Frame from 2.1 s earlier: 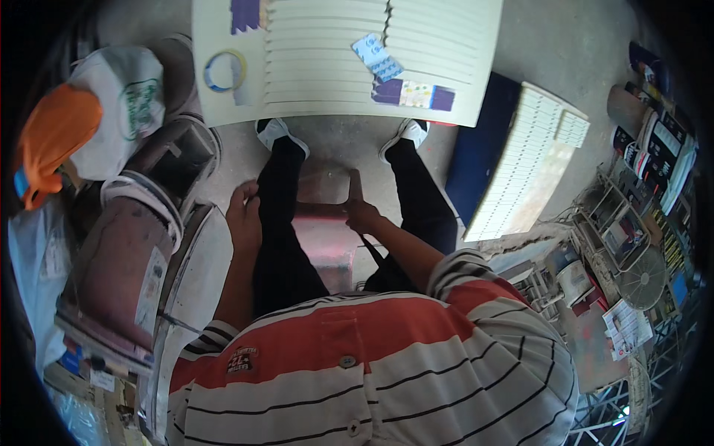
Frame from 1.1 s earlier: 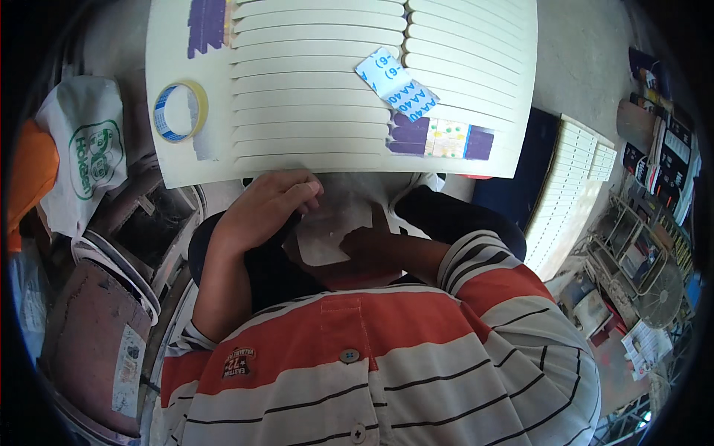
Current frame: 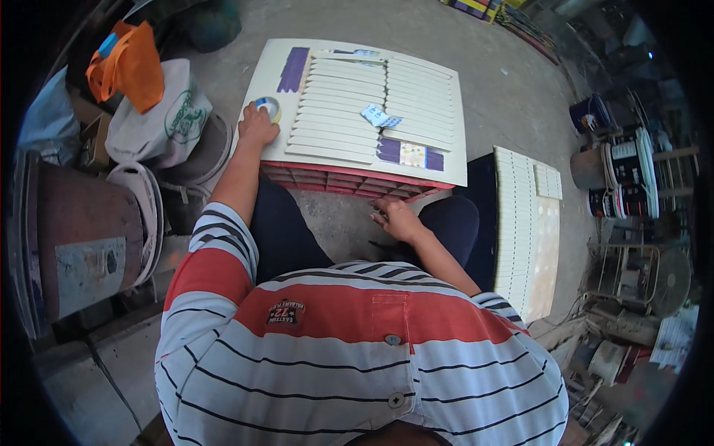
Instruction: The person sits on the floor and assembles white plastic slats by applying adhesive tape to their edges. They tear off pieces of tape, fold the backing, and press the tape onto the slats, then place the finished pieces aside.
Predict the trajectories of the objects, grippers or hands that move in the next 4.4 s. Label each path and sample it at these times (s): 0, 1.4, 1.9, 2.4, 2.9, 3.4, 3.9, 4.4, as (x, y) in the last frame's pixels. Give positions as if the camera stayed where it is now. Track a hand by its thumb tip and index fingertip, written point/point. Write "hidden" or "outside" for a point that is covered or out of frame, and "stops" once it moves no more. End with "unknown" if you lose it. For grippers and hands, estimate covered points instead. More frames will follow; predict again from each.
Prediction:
yellow masking tape roll: (266, 109) (334, 134) (366, 177) (371, 171) (367, 180) (357, 177) (358, 191) (351, 195)
left hand: (270, 125)/(258, 108) (297, 145)/(312, 149) (347, 169)/(353, 153) (346, 169)/(362, 161) (348, 174)/(358, 156) (341, 170)/(354, 165) (352, 183)/(355, 152) (343, 178)/(354, 177)
right hand: (373, 217)/(373, 204) (380, 162)/(370, 151) (382, 185)/(380, 159) (387, 172)/(378, 177) (381, 181)/(381, 156) (377, 192)/(372, 165) (381, 182)/(370, 171) (365, 194)/(361, 175)

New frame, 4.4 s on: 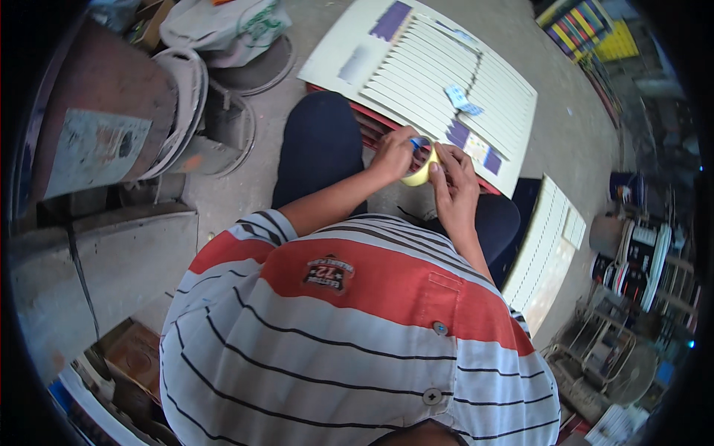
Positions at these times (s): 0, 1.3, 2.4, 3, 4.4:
yellow masking tape roll: (419, 162) (396, 174) (385, 170) (412, 181) (445, 205)
left hand: (411, 142)/(421, 146) (391, 154)/(397, 160) (382, 153)/(389, 158) (424, 187)/(431, 161) (439, 207)/(455, 181)
right hand: (435, 167)/(438, 147) (422, 174)/(427, 172) (406, 178)/(417, 171) (430, 176)/(433, 169) (460, 199)/(464, 192)

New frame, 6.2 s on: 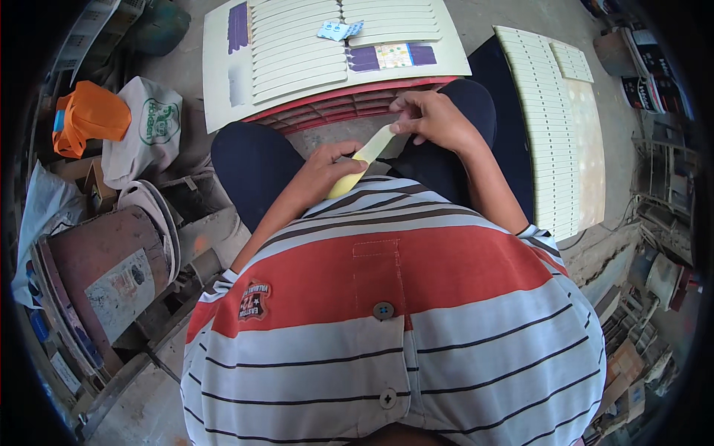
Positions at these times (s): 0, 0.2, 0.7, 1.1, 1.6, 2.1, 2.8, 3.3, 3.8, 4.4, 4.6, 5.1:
yellow masking tape roll: (347, 181) (349, 181) (350, 177) (351, 173) (353, 152) (347, 139) (333, 137) (262, 112) (214, 98) stops
torn piece of masking tape: hidden hidden hidden hidden hidden (371, 145) (395, 115) (388, 70) (364, 62) (356, 84) (349, 74) (362, 73)
left hand: (364, 166)/(365, 163) (365, 167)/(367, 164) (360, 159)/(353, 152) (359, 155)/(353, 156) (357, 147)/(351, 142) (354, 147)/(348, 139) (336, 136)/(330, 126) (229, 85)/(219, 84) (363, 82)/(354, 58) (355, 93)/(354, 89) (349, 84)/(358, 83) (357, 87)/(369, 76)
right hand: (397, 126)/(393, 106) (380, 136)/(366, 116) (372, 150)/(371, 144) (364, 145)/(368, 142) (358, 130)/(356, 137) (359, 130)/(356, 137) (386, 100)/(382, 104) (417, 64)/(394, 56) (384, 71)/(376, 53) (419, 47)/(429, 36) (396, 58)/(397, 42) (355, 85)/(369, 56)

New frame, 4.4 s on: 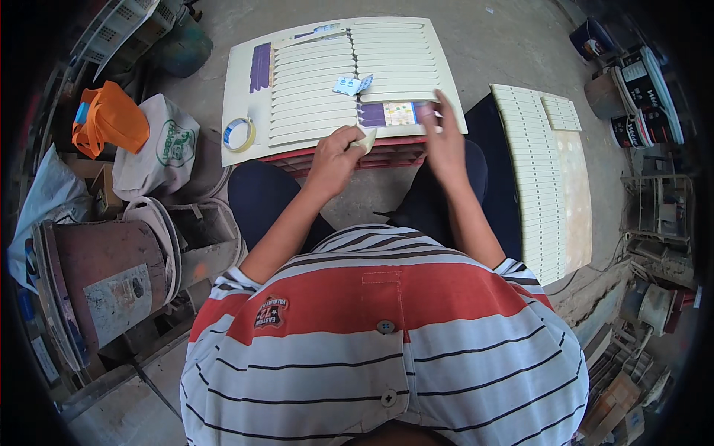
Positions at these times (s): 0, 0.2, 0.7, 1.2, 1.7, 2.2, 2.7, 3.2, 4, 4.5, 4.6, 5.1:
torn piece of masking tape: (366, 139) (362, 131) (373, 131) (379, 131) (386, 143) (393, 135) (389, 142) (386, 143) (394, 134) (387, 144) (389, 142) hidden
left hand: (365, 148)/(364, 144) (361, 140)/(369, 139) (368, 144)/(379, 134) (367, 150)/(385, 133) (366, 151)/(385, 132) (364, 152)/(384, 144) (351, 144)/(367, 141) (381, 146)/(383, 131) (360, 143)/(375, 129) (366, 150)/(379, 136) (362, 145)/(377, 132) (322, 104)/(332, 105)
right hand: (424, 109)/(433, 98) (404, 120)/(405, 103) (367, 142)/(380, 114) (372, 139)/(379, 120) (387, 138)/(387, 125) (396, 133)/(398, 133) (390, 137)/(399, 129) (383, 141)/(394, 135) (388, 134)/(398, 119) (381, 142)/(383, 132) (385, 142)/(389, 137) (404, 110)/(391, 99)

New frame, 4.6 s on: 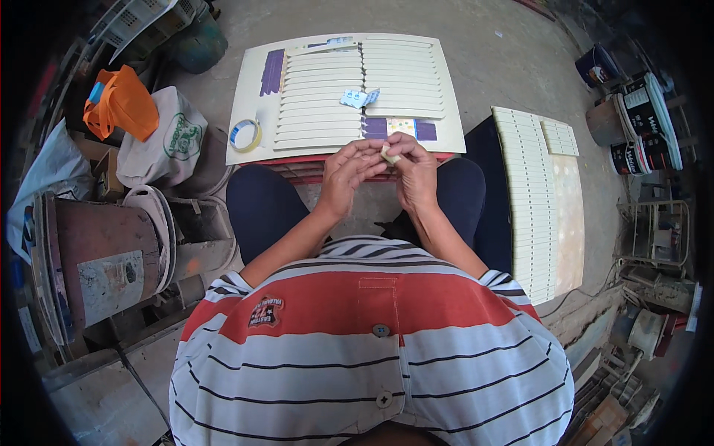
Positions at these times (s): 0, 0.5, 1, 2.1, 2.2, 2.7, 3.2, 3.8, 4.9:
torn piece of masking tape: (389, 155) hidden hidden hidden (354, 50) (382, 77) (431, 94) (441, 116) hidden
sandpaper piece with blue-printed back: (359, 98) (359, 98) (331, 87) hidden hidden (267, 105) stops
sandpaper piece with blue-printed back: (339, 41) (339, 41) (339, 41) (336, 30) (319, 49) (348, 69) (416, 94) (429, 124) (425, 170)
left hand: (363, 156)/(379, 144) (329, 113)/(338, 116) (285, 60)/(294, 58) (268, 78)/(266, 70) (281, 70)/(274, 56) (337, 64)/(345, 64) (410, 110)/(419, 74) (403, 115)/(401, 77) (223, 157)/(242, 153)
right hand: (385, 155)/(389, 150) (406, 126)/(395, 115) (368, 112)/(353, 100) (358, 36)/(348, 32) (352, 48)/(339, 50) (375, 77)/(369, 70) (429, 91)/(420, 79) (434, 117)/(422, 107) (424, 158)/(420, 155)

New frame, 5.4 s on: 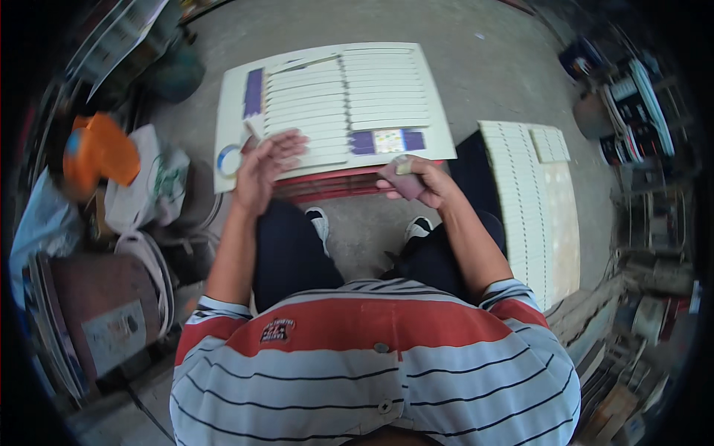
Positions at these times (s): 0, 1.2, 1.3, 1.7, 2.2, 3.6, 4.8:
torn piece of masking tape: (403, 167) (401, 166) (401, 165) (421, 158) (455, 182) (433, 197) (418, 202)
sandpaper piece with blue-printed back: (404, 181) (407, 173) (407, 172) (419, 164) (451, 184) (425, 202) (420, 189)
white slat: (303, 65) (307, 61) (306, 54) (330, 63) (377, 190) (363, 160) (389, 187)
left hand: (271, 141)/(297, 132) (301, 64)/(296, 58) (301, 59)/(296, 54) (332, 45)/(338, 47) (379, 167)/(396, 159) (381, 186)/(391, 166) (384, 184)/(402, 168)
right hand: (399, 167)/(388, 164) (400, 160)/(389, 160) (400, 159)/(389, 159) (420, 153)/(408, 147) (451, 177)/(438, 162) (429, 194)/(423, 180) (418, 202)/(410, 178)

